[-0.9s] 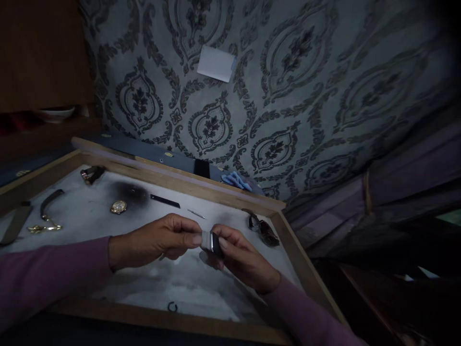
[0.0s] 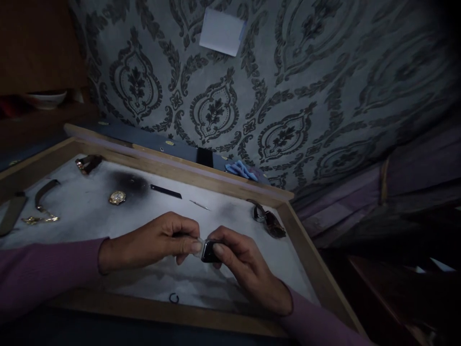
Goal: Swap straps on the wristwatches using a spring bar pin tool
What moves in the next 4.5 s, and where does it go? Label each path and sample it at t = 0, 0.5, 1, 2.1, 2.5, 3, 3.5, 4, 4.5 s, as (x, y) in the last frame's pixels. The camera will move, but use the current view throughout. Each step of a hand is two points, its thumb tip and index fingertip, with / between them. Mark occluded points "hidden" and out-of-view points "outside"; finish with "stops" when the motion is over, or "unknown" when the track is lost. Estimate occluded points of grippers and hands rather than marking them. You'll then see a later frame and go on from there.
black smartwatch with pale strap: (210, 251) (214, 242) (215, 240) (198, 241) (193, 237) (191, 243) (190, 249) (189, 251) (195, 248)
left hand: (208, 247)/(190, 259) (209, 231)/(197, 246) (213, 233)/(199, 245) (200, 234)/(198, 228) (197, 215)/(194, 215) (195, 215)/(183, 224) (198, 228)/(184, 235) (201, 235)/(195, 238) (202, 240)/(189, 254)
right hand: (214, 244)/(208, 257) (220, 228)/(219, 249) (204, 246)/(204, 240) (210, 223)/(189, 233) (236, 223)/(218, 229) (228, 230)/(216, 244) (220, 241)/(212, 248) (213, 242)/(209, 244) (204, 254)/(203, 246)

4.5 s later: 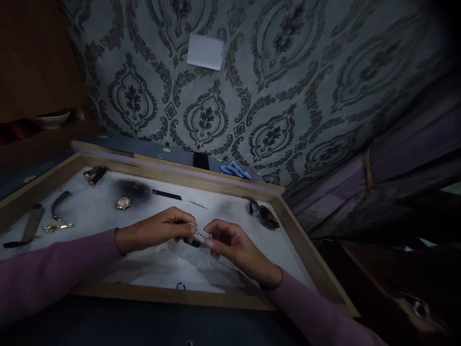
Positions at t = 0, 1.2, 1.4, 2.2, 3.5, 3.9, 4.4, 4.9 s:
left hand: (201, 230)/(191, 244) (200, 243)/(200, 238) (201, 244)/(199, 237) (192, 233)/(192, 240) (192, 244)/(188, 239) (190, 242)/(187, 238) (190, 241)/(191, 235) (191, 244)/(190, 239)
right hand: (203, 242)/(203, 237) (204, 234)/(208, 239) (204, 234)/(207, 239) (205, 241)/(204, 233) (206, 224)/(211, 229) (202, 229)/(210, 232) (200, 233)/(201, 232) (197, 232)/(206, 233)

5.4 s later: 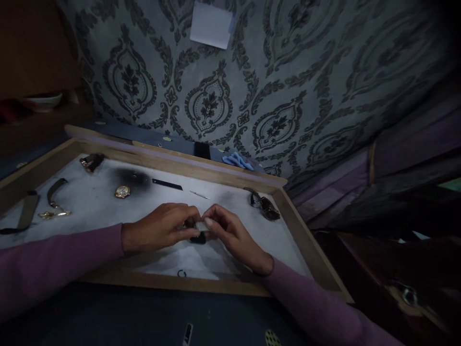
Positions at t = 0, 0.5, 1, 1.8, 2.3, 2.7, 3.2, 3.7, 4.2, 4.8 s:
black smartwatch with pale strap: (199, 234) (198, 231) (211, 225) (245, 198) stops
round watch with brown strap: (91, 162) (91, 162) (91, 162) (91, 162) (91, 162) (91, 162) (91, 162) (106, 166) (123, 170) (158, 193)
left hand: (200, 232)/(193, 231) (204, 215)/(201, 219) (215, 215)/(208, 212) (222, 173)/(219, 174) (133, 180)/(134, 186) (110, 166)/(118, 168) (118, 195)/(124, 191) unknown
right hand: (204, 220)/(204, 223) (214, 213)/(207, 203) (228, 222)/(226, 217) (272, 236)/(267, 241) (210, 200)/(204, 198) (178, 185)/(175, 183) (178, 187)/(174, 185) (179, 188)/(174, 187) (172, 187)/(163, 175) (167, 193)/(162, 195)

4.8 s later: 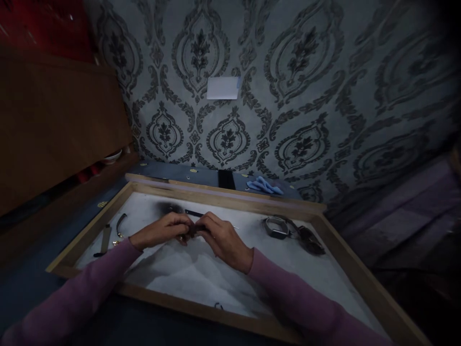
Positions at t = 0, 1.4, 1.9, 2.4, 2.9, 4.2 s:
round watch with brown strap: (193, 229) (194, 231) (196, 233) (205, 229) (194, 219) (218, 224)
thin metal spring bar tool: (227, 225) (227, 225) (227, 225) (227, 225) (227, 225) (238, 213)
left hand: (194, 230)/(194, 235) (203, 235)/(200, 231) (188, 209)/(182, 215) (208, 250)/(206, 236) (199, 223)/(196, 227) (225, 231)/(221, 230)
right hand: (200, 228)/(196, 230) (197, 242)/(196, 211) (203, 229)/(203, 227) (211, 215)/(213, 214) (234, 217)/(233, 218) (239, 217)/(238, 215)

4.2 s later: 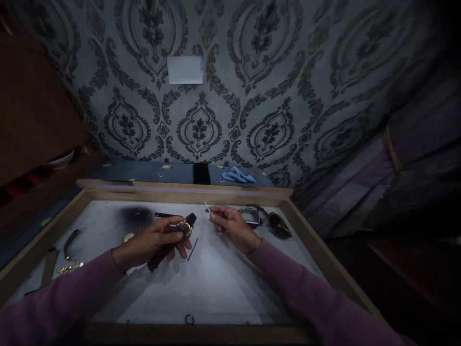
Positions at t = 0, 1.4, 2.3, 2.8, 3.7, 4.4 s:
round watch with brown strap: (184, 229) (193, 237) (183, 249) (186, 250) (189, 256) (189, 256)
thin metal spring bar tool: (209, 210) (210, 224) (203, 245) (205, 246) (203, 248) (202, 250)
left hand: (190, 235)/(188, 233) (195, 233)/(199, 244) (189, 255)/(188, 256) (189, 260)/(188, 258) (188, 265)/(186, 264) (193, 266)/(190, 262)
right hand: (207, 215)/(208, 213) (205, 230)/(210, 227) (204, 248)/(206, 253) (203, 250)/(206, 259) (200, 249)/(201, 256) (201, 251)/(197, 254)

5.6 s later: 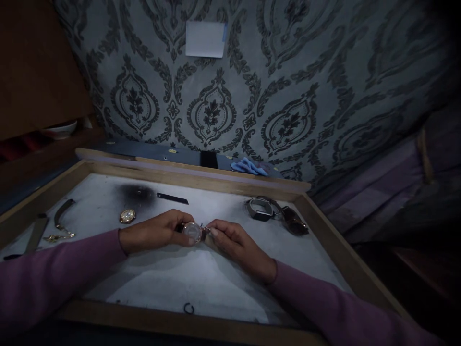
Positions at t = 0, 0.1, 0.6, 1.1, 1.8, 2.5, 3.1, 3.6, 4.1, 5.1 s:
right hand: (208, 229)/(204, 241) (208, 228)/(203, 240) (209, 226)/(204, 239) (209, 228)/(200, 235) (211, 230)/(199, 234) (213, 233)/(198, 234) (212, 235)/(198, 233) (210, 238)/(200, 243) (208, 239)/(201, 247) (210, 241)/(202, 247)

